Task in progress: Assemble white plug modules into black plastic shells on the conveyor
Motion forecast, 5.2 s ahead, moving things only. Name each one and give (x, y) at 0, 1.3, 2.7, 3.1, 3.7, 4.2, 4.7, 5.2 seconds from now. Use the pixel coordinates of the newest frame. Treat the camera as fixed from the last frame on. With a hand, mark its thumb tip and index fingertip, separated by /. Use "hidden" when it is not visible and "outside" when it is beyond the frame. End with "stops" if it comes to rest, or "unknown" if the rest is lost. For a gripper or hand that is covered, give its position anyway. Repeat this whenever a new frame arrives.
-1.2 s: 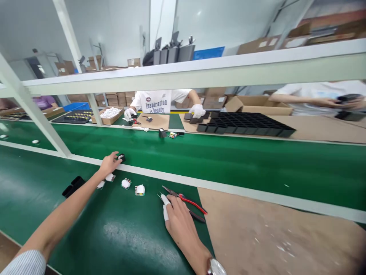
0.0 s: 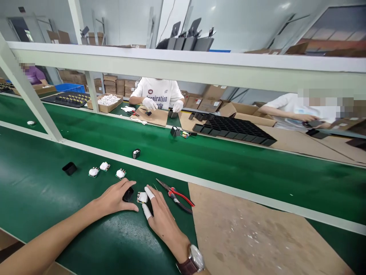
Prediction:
black plastic shell: (128, 195) (130, 199) (133, 201) (134, 201) (129, 204) stops
white plug module: (142, 197) (138, 203) (139, 204) (140, 205) (137, 203) (135, 202) (137, 200) (137, 204)
left hand: (136, 210)/(137, 183) (131, 207)/(138, 184) (135, 206)/(142, 185) (135, 208)/(141, 185) (135, 212)/(140, 184) (133, 209)/(139, 184) (133, 206)/(137, 195) (133, 208)/(136, 193)
right hand: (147, 202)/(144, 188) (144, 208)/(142, 193) (145, 208)/(141, 194) (146, 209)/(142, 194) (142, 210)/(140, 203) (138, 210)/(135, 203) (149, 203)/(147, 189) (143, 210)/(135, 200)

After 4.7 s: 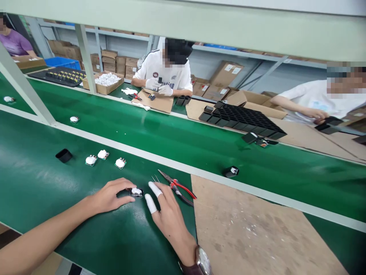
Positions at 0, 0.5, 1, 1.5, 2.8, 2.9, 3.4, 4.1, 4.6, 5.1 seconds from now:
black plastic shell: (130, 193) (130, 192) (133, 194) (131, 194) (136, 193) (141, 196) (147, 197) (142, 157) (140, 137) (140, 137)
white plug module: (137, 192) (140, 192) (137, 192) (136, 192) (140, 193) (141, 191) (151, 197) (144, 155) (141, 134) (141, 134)
white plug module: (74, 119) (74, 119) (74, 119) (74, 119) (74, 119) (74, 119) (74, 119) (74, 119) (161, 172) (140, 198)
metal tweezers: (157, 181) (157, 181) (159, 184) (147, 194) (153, 187) (153, 187) (153, 186) (157, 183) (161, 183) (167, 192)
left hand: (133, 199)/(138, 187) (133, 200)/(137, 184) (133, 201)/(138, 187) (135, 202)/(136, 192) (133, 201)/(139, 200) (134, 196)/(137, 195) (134, 198)/(137, 198) (131, 135)/(131, 131) (147, 170)/(153, 161) (72, 155)/(71, 146)
right hand: (151, 196)/(149, 182) (144, 203)/(135, 193) (164, 192)/(159, 184) (158, 201)/(153, 206) (162, 195)/(154, 187) (158, 194)/(152, 184) (157, 195)/(153, 184) (165, 194)/(158, 186) (170, 193)/(162, 181) (138, 200)/(134, 188)

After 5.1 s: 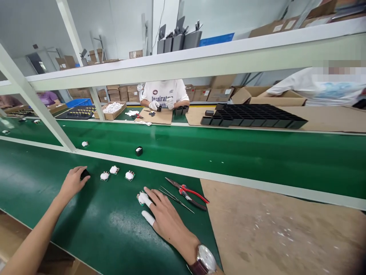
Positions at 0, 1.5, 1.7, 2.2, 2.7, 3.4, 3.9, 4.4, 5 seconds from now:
black plastic shell: (85, 175) (142, 200) (141, 200) (142, 202) (141, 204) (147, 203) (152, 202) (151, 203) (148, 204)
white plug module: (142, 198) (146, 193) (145, 193) (148, 195) (145, 194) (148, 199) (155, 199) (151, 199) (148, 199)
white plug module: (85, 144) (85, 144) (85, 144) (85, 144) (85, 144) (125, 150) (144, 180) (141, 182) (141, 182)
metal tweezers: (177, 199) (177, 199) (177, 199) (177, 199) (177, 199) (177, 199) (177, 199) (160, 198) (159, 203)
left hand: (90, 173)/(89, 166) (141, 207)/(148, 185) (141, 207)/(148, 186) (142, 208)/(150, 188) (143, 210)/(149, 189) (130, 154)/(131, 148) (145, 180)/(151, 174) (149, 208)/(152, 190) (148, 209)/(151, 191)
right hand: (148, 208)/(142, 196) (155, 207)/(150, 194) (154, 206)/(149, 196) (156, 208)/(149, 199) (150, 210)/(146, 202) (152, 208)/(147, 199) (155, 205)/(153, 194) (169, 203)/(161, 199) (167, 207)/(163, 214)

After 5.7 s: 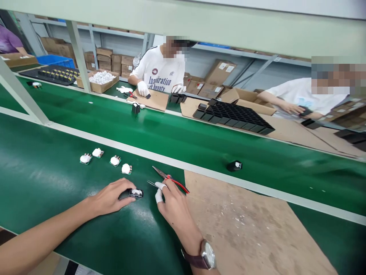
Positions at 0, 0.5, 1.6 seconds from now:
black plastic shell: (134, 194) (135, 194) (128, 155)
metal tweezers: (156, 186) (150, 186) (166, 193)
left hand: (133, 198)/(137, 190) (131, 198)/(138, 200) (125, 152)/(122, 153)
right hand: (163, 190)/(156, 187) (156, 189)/(149, 183) (137, 197)/(139, 181)

